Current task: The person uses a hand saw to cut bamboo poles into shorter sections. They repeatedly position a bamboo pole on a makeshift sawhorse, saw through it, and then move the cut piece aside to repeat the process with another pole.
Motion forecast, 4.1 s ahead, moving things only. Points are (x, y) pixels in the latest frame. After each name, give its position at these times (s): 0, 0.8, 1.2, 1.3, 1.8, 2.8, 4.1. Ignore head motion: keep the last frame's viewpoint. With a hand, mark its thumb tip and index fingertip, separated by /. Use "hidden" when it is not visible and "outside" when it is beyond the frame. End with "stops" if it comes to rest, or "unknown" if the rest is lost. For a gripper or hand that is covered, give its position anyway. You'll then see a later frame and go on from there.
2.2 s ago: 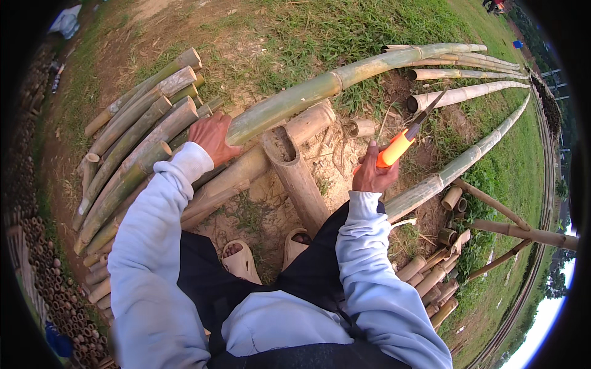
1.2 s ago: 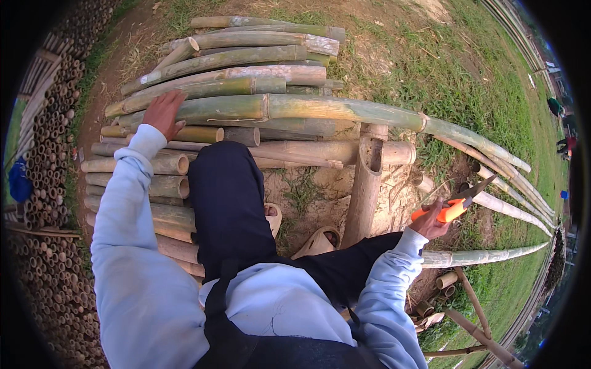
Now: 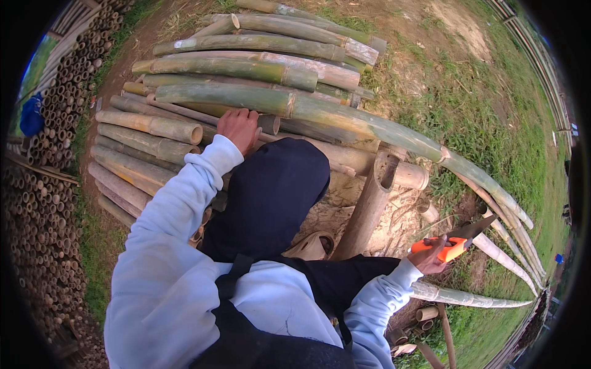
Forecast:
long green bamboo pole: (379, 128) (379, 128) (388, 112) (382, 109) (383, 112) (409, 129) (409, 129)
thin tan bamboo stick: (254, 135) (250, 131) (270, 137) (270, 137) (270, 137) (268, 92) (300, 71)
left hand: (259, 129)/(255, 117) (268, 127)/(262, 134) (288, 71)/(282, 81) (293, 68)/(288, 77) (296, 80)/(296, 97) (277, 104)/(290, 78) (325, 89)/(340, 73)

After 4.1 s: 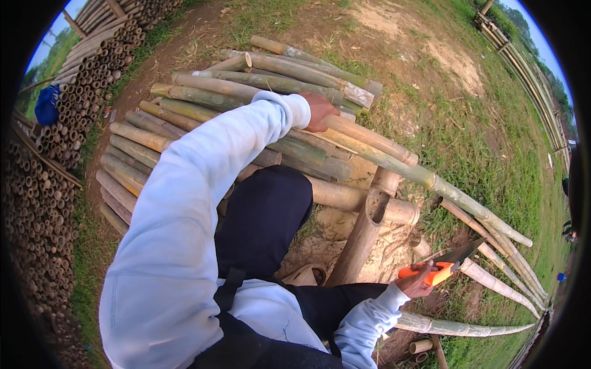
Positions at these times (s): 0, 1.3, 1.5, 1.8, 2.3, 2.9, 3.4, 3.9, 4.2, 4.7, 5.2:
hand saw with orange handle: (449, 265) (447, 255) (445, 246) (441, 237) (422, 233) (374, 197) (366, 205) (356, 225) (364, 207) (357, 216) (354, 218)
long green bamboo pole: (392, 162) (416, 171) (407, 166) (400, 165) (385, 159) (391, 161) (387, 157) (386, 157) (387, 158) (382, 154) (381, 153)
thin tan bamboo stick: (300, 111) (323, 117) (299, 112) (287, 111) (275, 109) (283, 111) (279, 110) (282, 111) (282, 111) (280, 110) (275, 110)
left hand: (322, 128)/(337, 114) (344, 155)/(357, 126) (344, 152)/(350, 134) (336, 152)/(340, 137) (321, 148)/(323, 122) (317, 146)/(317, 125) (318, 146)/(316, 125) (317, 146)/(313, 126) (318, 146)/(315, 127) (315, 146)/(314, 126) (313, 143)/(312, 124)
right hand: (433, 262)/(433, 263) (418, 258)/(424, 256) (418, 253)/(421, 252) (411, 248)/(414, 247) (390, 251)/(391, 254) (339, 238)/(345, 240) (343, 238)/(348, 236) (332, 247)/(335, 247) (339, 236)/(339, 237) (333, 246)/(334, 249) (330, 246)/(331, 249)

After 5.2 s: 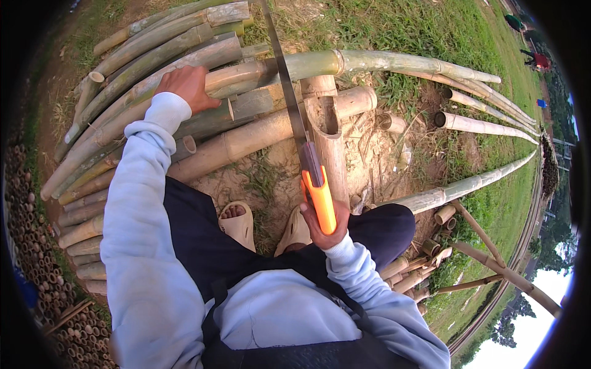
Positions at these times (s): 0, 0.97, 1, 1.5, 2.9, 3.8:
hand saw with orange handle: (309, 157) (300, 141) (301, 165) (306, 110) (304, 86) (308, 87)
long green bamboo pole: (297, 65) (302, 70) (298, 70) (302, 67) (310, 67) (282, 71)
thin tan bamboo stick: (143, 111) (160, 87) (157, 87) (158, 86) (151, 101) (147, 142)
left hand: (213, 101)/(200, 81) (215, 103)/(203, 74) (213, 104)/(202, 75) (218, 98)/(207, 70) (221, 96)/(205, 77) (194, 129)/(197, 115)
right hand: (303, 204)/(306, 206) (293, 192)/(300, 195) (297, 211)/(302, 213) (297, 168)/(302, 165) (298, 141)/(303, 146) (301, 136)/(302, 134)

